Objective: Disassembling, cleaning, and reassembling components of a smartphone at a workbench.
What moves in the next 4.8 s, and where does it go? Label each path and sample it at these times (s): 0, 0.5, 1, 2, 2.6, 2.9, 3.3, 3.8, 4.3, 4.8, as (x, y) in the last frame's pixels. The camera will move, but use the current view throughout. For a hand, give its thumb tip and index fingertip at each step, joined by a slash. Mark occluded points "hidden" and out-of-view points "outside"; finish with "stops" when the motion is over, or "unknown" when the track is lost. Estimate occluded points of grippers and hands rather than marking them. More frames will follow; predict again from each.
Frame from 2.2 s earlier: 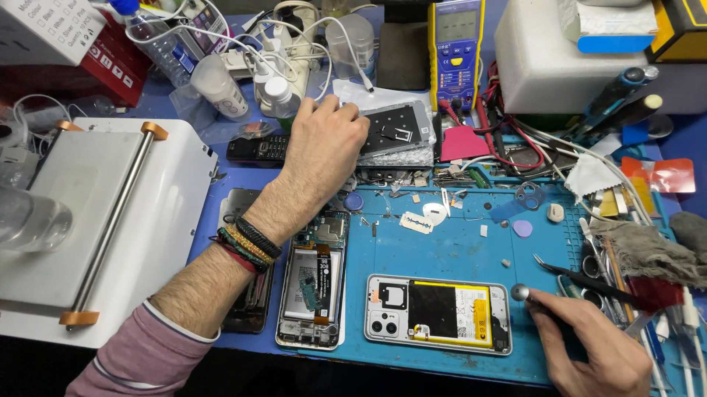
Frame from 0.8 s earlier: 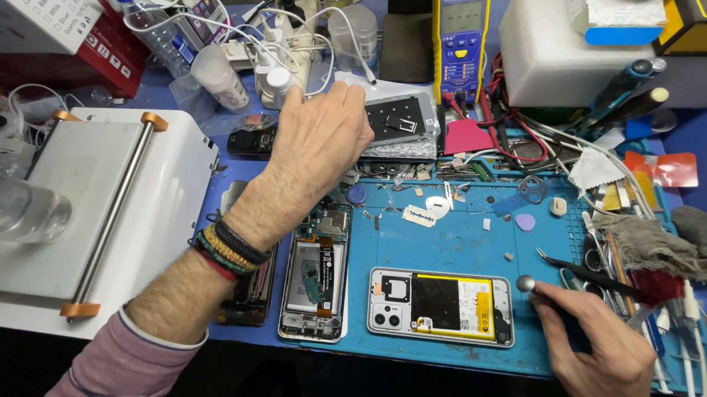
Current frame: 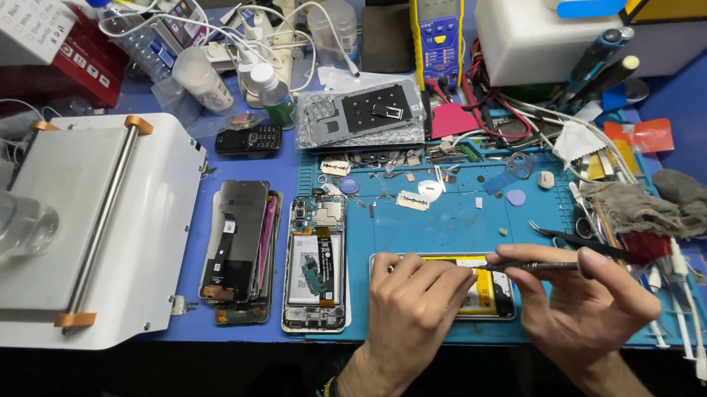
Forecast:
precision screwdriver with silver cap: (532, 266) (523, 274) (474, 234) (453, 272) (428, 271) (418, 274) hidden hidden hidden (422, 287)
tiny screw: hidden (471, 275) (422, 255) (421, 283) hidden hidden hidden hidden hidden hidden
left hand: (467, 280)/(465, 273) (461, 277)/(460, 274) (415, 257)/(416, 254) (436, 303)/(418, 295) (424, 304)/(398, 277) (481, 345)/(480, 310) (469, 303)/(461, 276) (480, 307)/(473, 275) (482, 310)/(476, 271) (477, 311)/(475, 278)
right hand: (510, 277)/(589, 267) (502, 287)/(571, 272) (475, 230)/(522, 195) (454, 262)/(465, 257) (445, 265)/(438, 257) (434, 280)/(426, 270) (419, 321)/(420, 292) (425, 314)/(441, 302) (430, 308)/(437, 294) (429, 318)/(433, 291)

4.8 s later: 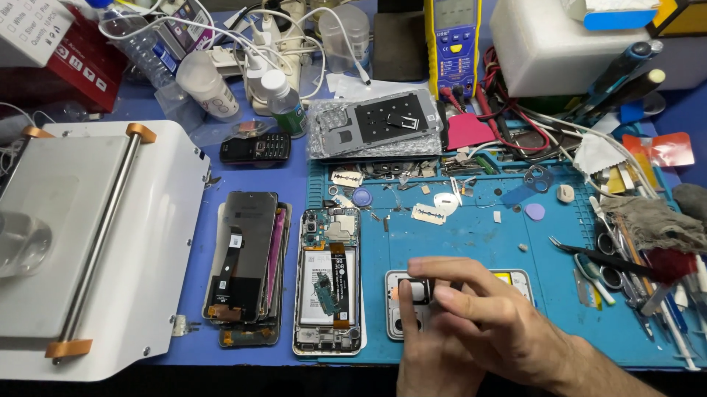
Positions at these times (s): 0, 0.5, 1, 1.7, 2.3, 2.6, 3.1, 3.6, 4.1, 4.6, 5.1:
precision screwdriver with silver cap: (433, 293) (492, 249) (415, 108) (391, 122) (519, 278) (533, 295) (559, 260) (604, 310) (600, 313) (602, 322) (574, 295)
tiny screw: hidden hidden hidden hidden hidden hidden hidden (505, 308) (512, 308) (519, 304) (520, 296)
left hand: (485, 318)/(483, 284) (479, 328)/(497, 285) (487, 325)/(500, 278) (486, 325)/(500, 281) (482, 311)/(476, 290) (495, 312)/(497, 295) (493, 305)/(492, 304) (491, 303)/(498, 296) (504, 312)/(506, 303) (519, 306)/(514, 299) (532, 333)/(519, 297)
right hand: (439, 325)/(448, 297) (478, 271)/(496, 224) (416, 128)/(415, 122) (407, 122)/(399, 113) (500, 300)/(495, 307) (510, 324)/(501, 321) (562, 303)/(541, 271) (587, 300)/(590, 294) (620, 302)/(603, 292) (562, 318)/(601, 305) (548, 301)/(608, 280)

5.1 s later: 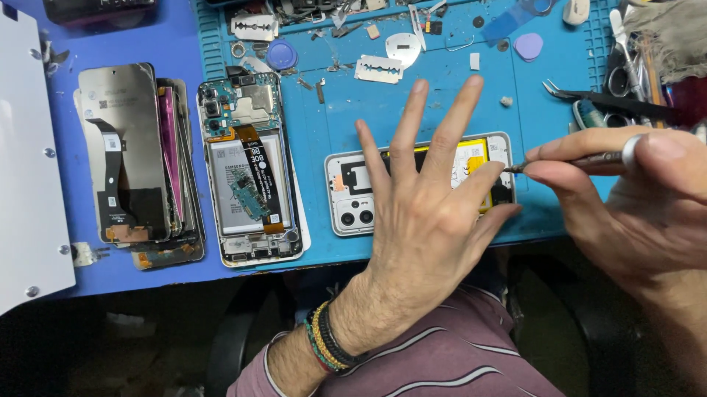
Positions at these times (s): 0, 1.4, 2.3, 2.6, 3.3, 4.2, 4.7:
precision screwdriver with silver cap: (580, 162) (547, 162) (542, 146) (540, 151) outside outside outside
left hand: (514, 210)/(503, 170) (506, 263)/(513, 180) (495, 263)/(517, 169) (498, 260)/(518, 172) (515, 257)/(515, 161) (511, 228)/(517, 153) (531, 265)/(518, 155)
right hand: (540, 171)/(642, 137) (521, 189)/(590, 151) (530, 174)/(602, 119) (523, 185)/(570, 137) outside outside outside

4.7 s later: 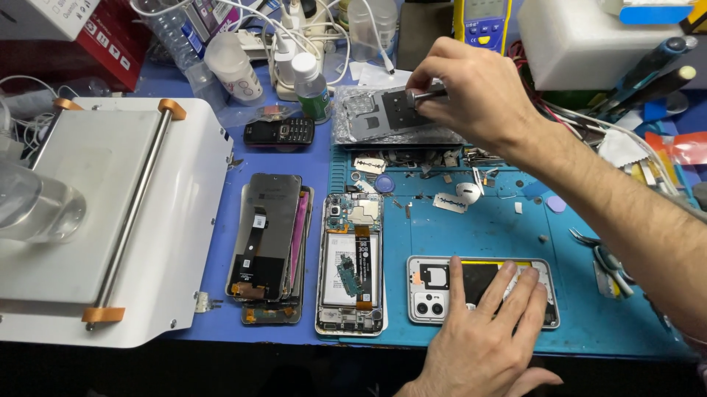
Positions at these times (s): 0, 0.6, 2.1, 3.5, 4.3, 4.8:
precision screwdriver with silver cap: (426, 95) (570, 282) (639, 291) (651, 303) (642, 316) (656, 302)
left hand: (565, 379)/(544, 287) (538, 307)/(541, 295) (546, 302)/(547, 300) (553, 301)/(554, 296) stops
right hand: (421, 99)/(423, 87) (544, 302)/(543, 308) (645, 293)/outside (649, 294)/(655, 301) (605, 313)/(690, 306) (638, 284)/(654, 282)

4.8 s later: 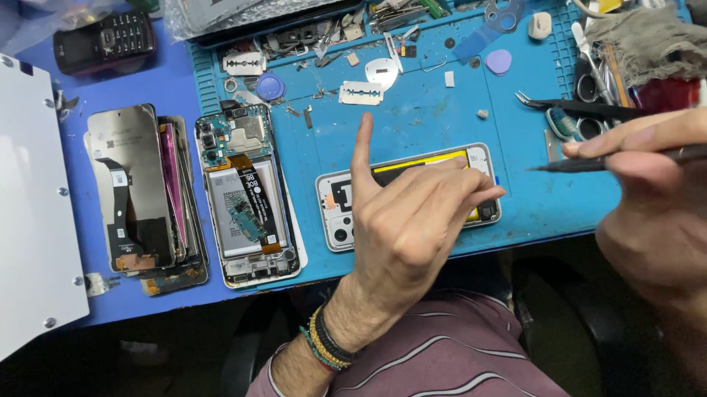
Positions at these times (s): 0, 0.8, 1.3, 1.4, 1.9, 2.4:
precision screwdriver with silver cap: (624, 160) (567, 175) (562, 169) (560, 169) (594, 179) (608, 197)
left hand: (496, 187)/(486, 179) (482, 203)/(485, 198) (468, 198)/(477, 198) (468, 191)/(475, 194) (451, 175)/(464, 169) (469, 174)/(474, 169)
right hand: (605, 139)/(626, 135) (501, 199)/(487, 207) (495, 188)/(488, 202) (493, 187)/(485, 199) (500, 185)/(497, 171) (505, 179)/(504, 155)

